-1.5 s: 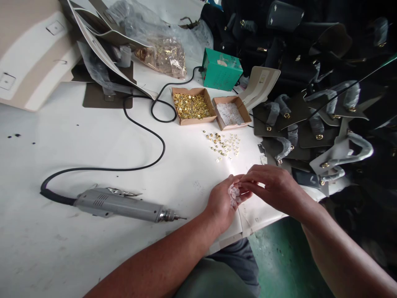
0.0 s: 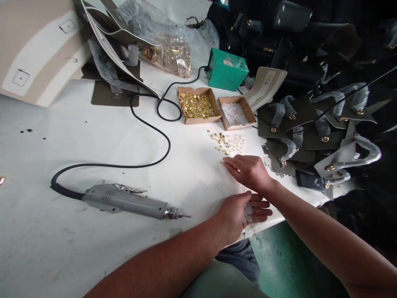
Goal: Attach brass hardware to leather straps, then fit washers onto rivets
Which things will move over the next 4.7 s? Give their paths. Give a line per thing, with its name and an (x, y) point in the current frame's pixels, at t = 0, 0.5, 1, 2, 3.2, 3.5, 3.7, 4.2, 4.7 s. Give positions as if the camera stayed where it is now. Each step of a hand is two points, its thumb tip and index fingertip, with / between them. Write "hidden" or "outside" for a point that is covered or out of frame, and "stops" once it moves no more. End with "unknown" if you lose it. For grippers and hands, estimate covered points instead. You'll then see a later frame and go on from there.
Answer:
handful of clear plastic washers: (248, 212) (242, 201) (245, 207) stops
left hand: (252, 192)/(265, 200) (245, 184)/(257, 188) (248, 186)/(260, 191) stops
right hand: (230, 165)/(226, 161) (254, 171)/(251, 171) (236, 160)/(234, 160) (238, 161)/(237, 161) (239, 160)/(239, 162) (239, 158)/(238, 161) (244, 160)/(242, 161) (243, 164)/(238, 163) (243, 164)/(238, 163)

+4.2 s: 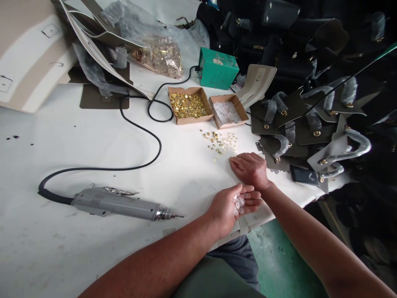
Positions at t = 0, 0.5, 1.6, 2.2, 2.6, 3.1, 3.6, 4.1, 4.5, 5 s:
handful of clear plastic washers: (239, 204) (239, 206) (231, 191) (235, 199) (235, 199) (235, 201) (234, 196) (233, 199) (232, 199) (233, 193)
left hand: (241, 186)/(255, 189) (242, 185)/(255, 190) (230, 173)/(238, 173) (233, 179)/(246, 180) (234, 179)/(247, 180) (234, 180)/(248, 181) (233, 177)/(242, 178) (232, 176)/(243, 179) (230, 175)/(239, 180) (231, 176)/(241, 178)
right hand: (236, 162)/(231, 162) (236, 162)/(231, 161) (242, 182)/(240, 185) (226, 153)/(225, 156) (224, 154)/(225, 157) (224, 157)/(223, 158) (244, 178)/(241, 175) (234, 189)/(232, 191) (234, 185)/(231, 187) (235, 178)/(236, 182)

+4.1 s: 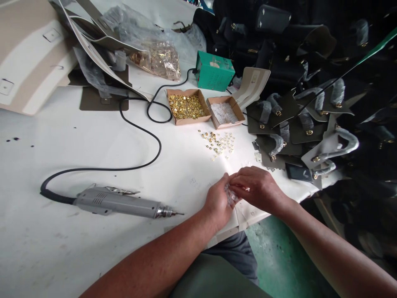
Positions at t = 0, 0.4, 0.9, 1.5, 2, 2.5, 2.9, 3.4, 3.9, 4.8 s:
right hand: (232, 186)/(230, 188) (231, 182)/(229, 184) (233, 175)/(234, 179) (219, 147)/(221, 151) (219, 147)/(221, 149) (232, 156)/(232, 158) (230, 182)/(228, 184) (228, 161)/(227, 165) (218, 151)/(219, 153) (233, 156)/(232, 159)

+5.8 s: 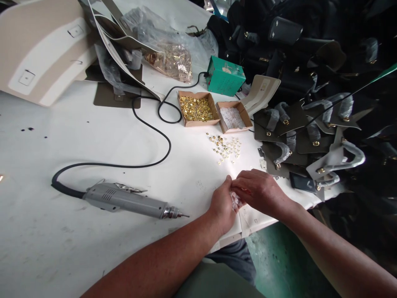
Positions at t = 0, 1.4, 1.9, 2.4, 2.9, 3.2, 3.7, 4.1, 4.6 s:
left hand: (230, 177)/(240, 182) (231, 178)/(246, 182) (231, 177)/(247, 182) (231, 177)/(247, 182) (231, 178)/(247, 181) (232, 178)/(248, 182) (230, 176)/(247, 179) stops
right hand: (234, 186)/(235, 190) (222, 152)/(225, 157) (223, 151)/(226, 157) (223, 151)/(223, 155) (225, 150)/(224, 154) (224, 152)/(223, 154) (240, 168)/(239, 167) (242, 193)/(239, 194) (242, 196)/(235, 194)

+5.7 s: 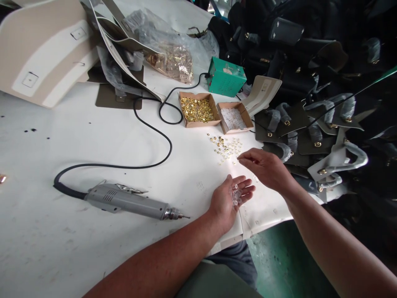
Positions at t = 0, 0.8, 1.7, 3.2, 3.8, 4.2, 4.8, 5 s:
right hand: (240, 161)/(238, 163) (224, 149)/(223, 154) (228, 150)/(226, 148) (222, 153)/(221, 157) (233, 155)/(231, 156) (237, 188)/(232, 189) (223, 151)/(223, 154) (219, 149)/(219, 152)

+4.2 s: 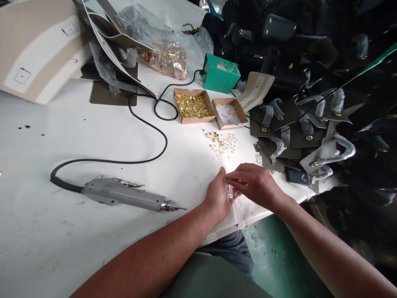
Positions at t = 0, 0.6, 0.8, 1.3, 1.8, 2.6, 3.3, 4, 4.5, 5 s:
handful of clear plastic washers: (231, 192) (231, 190) (231, 190) (232, 190) (231, 189) (230, 187) (229, 183) stops
right hand: (231, 180)/(226, 181) (217, 146)/(217, 149) (213, 144)/(214, 147) (212, 144)/(213, 145) (228, 149)/(227, 150) (239, 178)/(237, 180) (232, 169)/(237, 172) (226, 143)/(227, 148) (225, 144)/(228, 146) (237, 166)/(234, 165)

